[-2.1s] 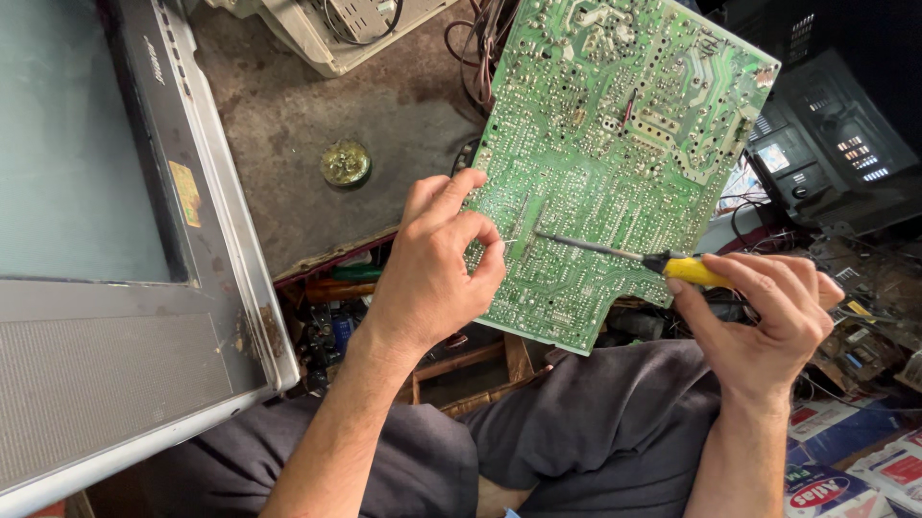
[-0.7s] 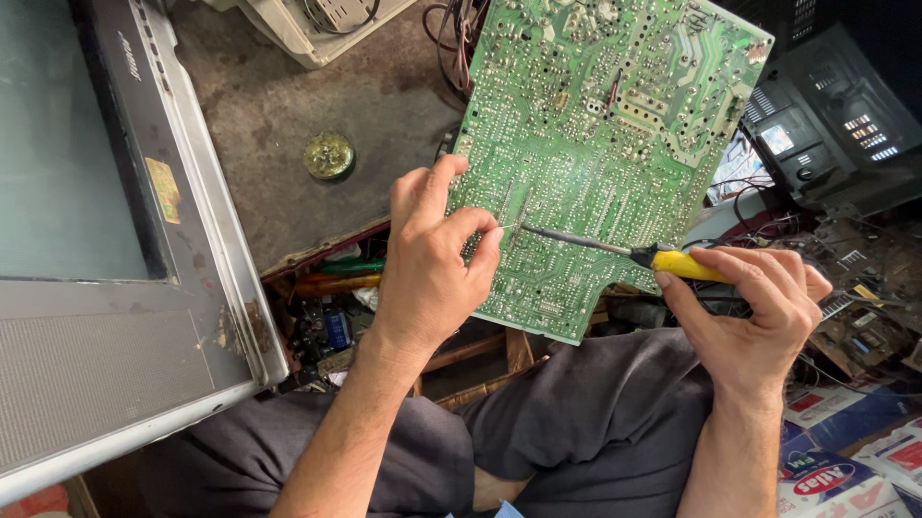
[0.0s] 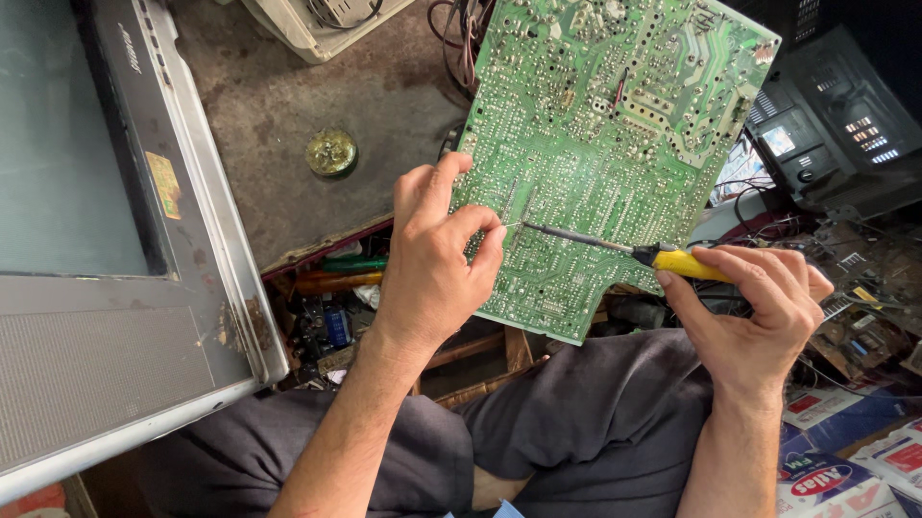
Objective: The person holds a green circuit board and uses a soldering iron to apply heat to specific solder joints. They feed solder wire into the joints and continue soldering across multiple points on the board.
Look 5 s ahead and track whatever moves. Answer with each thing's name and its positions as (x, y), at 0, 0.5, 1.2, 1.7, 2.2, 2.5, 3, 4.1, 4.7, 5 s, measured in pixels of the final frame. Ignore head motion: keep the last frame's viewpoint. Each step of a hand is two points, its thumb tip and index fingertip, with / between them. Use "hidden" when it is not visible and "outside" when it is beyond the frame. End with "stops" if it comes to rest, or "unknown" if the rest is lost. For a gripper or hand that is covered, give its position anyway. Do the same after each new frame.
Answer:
yellow-handled soldering iron: (650, 256) (647, 256) (657, 254) (649, 258) (644, 261) (654, 260) (648, 260) (665, 254) (672, 233) (662, 231)
short piece of solder wire: (511, 224) (511, 224) (511, 220) (513, 229) (511, 230) (509, 225) (511, 232) (507, 215) (534, 182) (530, 184)
left hand: (502, 235)/(494, 229) (503, 235)/(492, 228) (499, 230)/(491, 226) (502, 237)/(494, 231) (503, 237)/(493, 233) (499, 233)/(489, 231) (501, 238)/(493, 232) (498, 221)/(490, 216) (521, 185)/(510, 178) (516, 187)/(505, 182)
right hand: (666, 271)/(697, 257) (664, 272)/(698, 259) (676, 272)/(707, 260) (666, 271)/(697, 260) (661, 273)/(694, 260) (669, 273)/(700, 261) (665, 274)/(699, 260) (683, 275)/(717, 264) (687, 252)/(724, 241) (677, 249)/(714, 238)

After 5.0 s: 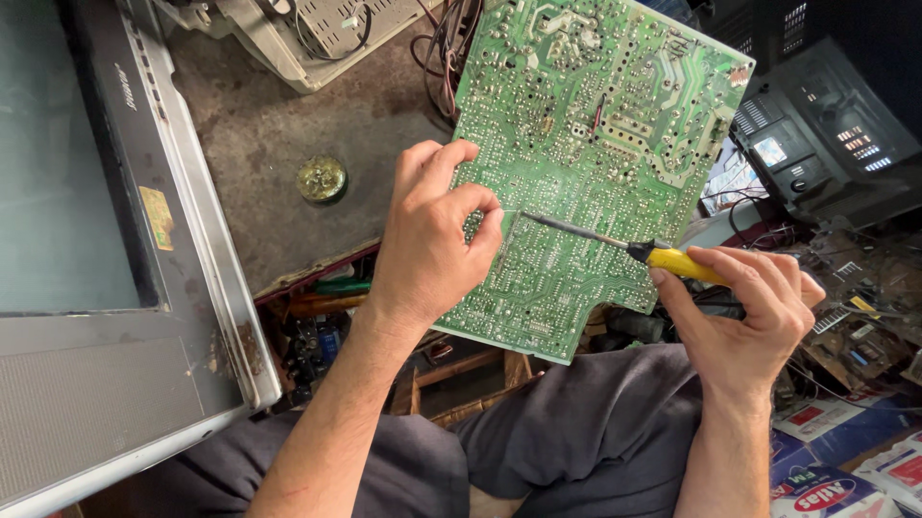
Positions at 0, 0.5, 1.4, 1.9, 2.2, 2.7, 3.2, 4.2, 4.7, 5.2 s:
yellow-handled soldering iron: (644, 252) (640, 251) (640, 250) (660, 252) (657, 264) (640, 268) (631, 263) (633, 264) (633, 265) (687, 266)
short piece of solder wire: (510, 211) (505, 211) (508, 212) (464, 193) (443, 260) (499, 229) (494, 224) (498, 224) (499, 225) (470, 234)
left hand: (497, 214)/(486, 210) (496, 213)/(487, 212) (498, 214)/(489, 211) (448, 200)/(442, 195) (431, 263)/(420, 260) (486, 236)/(477, 230) (484, 232)/(475, 229) (489, 235)/(477, 231) (489, 236)/(477, 231) (454, 236)/(444, 235)
right hand: (660, 269)/(694, 258) (655, 269)/(689, 253) (655, 269)/(689, 255) (678, 274)/(711, 259) (676, 285)/(710, 272) (657, 289)/(690, 277) (647, 288)/(678, 270) (650, 287)/(682, 271) (650, 290)/(681, 275) (705, 291)/(743, 280)

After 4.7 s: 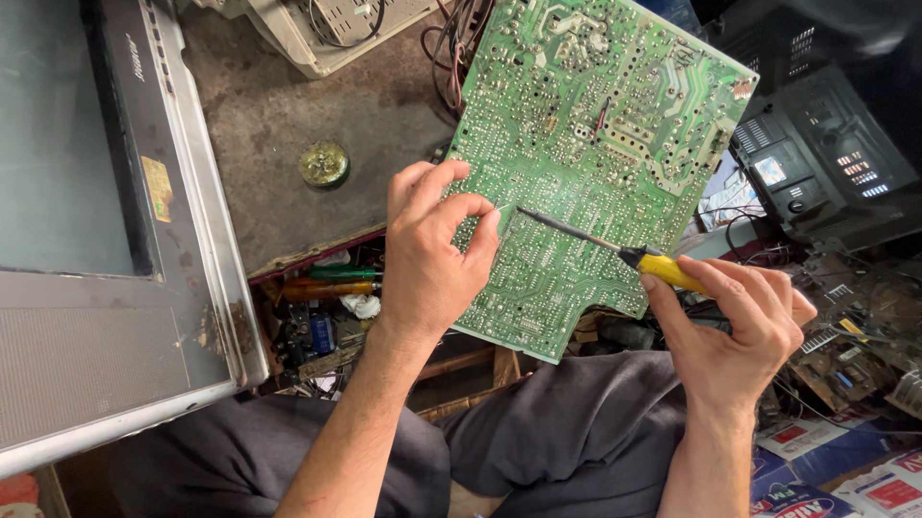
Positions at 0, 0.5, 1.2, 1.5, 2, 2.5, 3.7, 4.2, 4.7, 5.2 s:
yellow-handled soldering iron: (635, 258) (689, 261) (663, 273) (634, 273) (619, 275) (612, 275) (612, 277) (612, 278) (619, 275) (610, 274)
short piece of solder wire: (506, 209) (477, 214) (435, 287) (450, 269) (472, 259) stops
left hand: (495, 219)/(484, 213) (461, 215)/(451, 212) (425, 288)/(411, 289) (440, 272)/(429, 271) (462, 264)/(450, 267) (469, 267)/(456, 268) (471, 270)/(459, 268) (464, 260)/(451, 258) stops
right hand: (650, 283)/(682, 269) (705, 287)/(744, 277) (680, 297)/(714, 285) (650, 293)/(682, 284) (638, 296)/(661, 280) (632, 291)/(657, 278) (632, 292)/(655, 277) (631, 292)/(658, 279) (637, 294)/(663, 278) (629, 291)/(654, 277)

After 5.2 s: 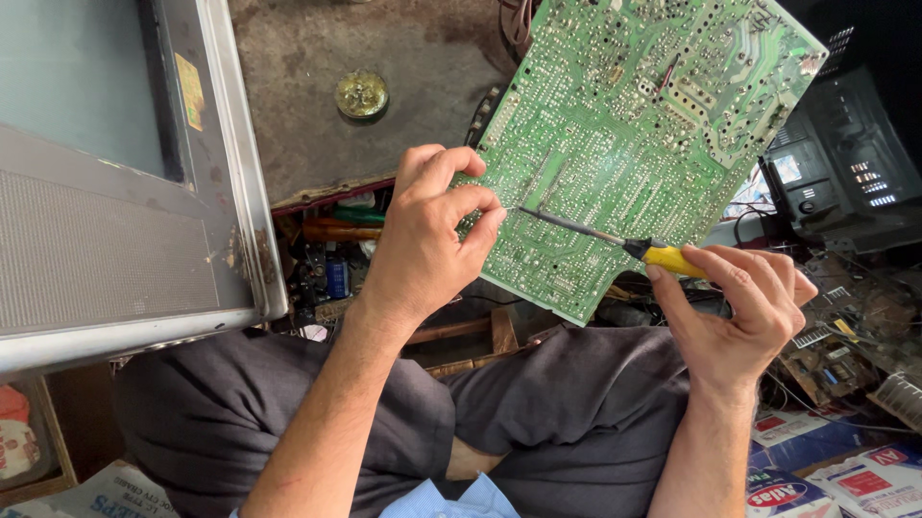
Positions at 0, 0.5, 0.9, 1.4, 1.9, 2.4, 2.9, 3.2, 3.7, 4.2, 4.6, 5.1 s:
yellow-handled soldering iron: (640, 249) (653, 251) (646, 251) (640, 250) (654, 253) (641, 251) (672, 253) (739, 254) (665, 313) (642, 276) (636, 275) (632, 273)
left hand: (502, 216)/(493, 208) (499, 206)/(489, 204) (504, 214)/(493, 208) (505, 213)/(495, 207) (502, 209)/(490, 205) (505, 210)/(497, 205) (496, 210)/(487, 206) (484, 219)/(477, 210) (492, 214)/(485, 204) (499, 206)/(493, 196) stops
right hand: (656, 268)/(686, 255) (666, 270)/(695, 257) (662, 269)/(692, 257) (654, 267)/(685, 254) (668, 272)/(700, 260) (658, 267)/(689, 254) (683, 271)/(715, 259) (739, 279)/(783, 269) (688, 337)/(726, 326) (658, 299)/(691, 288) (651, 295)/(684, 285) (650, 292)/(680, 282)

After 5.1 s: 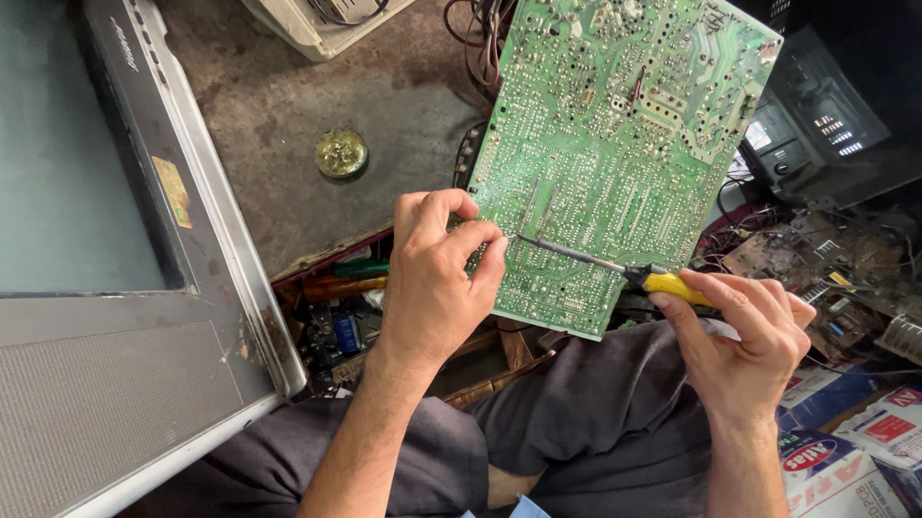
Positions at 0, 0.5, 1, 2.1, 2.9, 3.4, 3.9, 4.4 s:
yellow-handled soldering iron: (640, 278) (649, 278) (641, 276) (674, 259) (632, 258) (632, 258) (631, 258) (675, 261)
short piece of solder wire: (511, 237) (507, 232) (512, 234) (492, 222) (505, 228) (505, 228) (503, 225) hidden
left hand: (503, 242)/(495, 235) (501, 238)/(492, 232) (503, 239)/(496, 231) (483, 226)/(479, 222) (494, 234)/(486, 228) (497, 233)/(488, 227) (495, 227)/(486, 221) (333, 237)/(328, 237)
right hand: (660, 294)/(688, 280) (667, 295)/(697, 281) (661, 293)/(688, 281) (692, 282)/(727, 265) (656, 279)/(685, 260) (656, 279)/(684, 260) (657, 277)/(686, 258) (685, 287)/(721, 278)

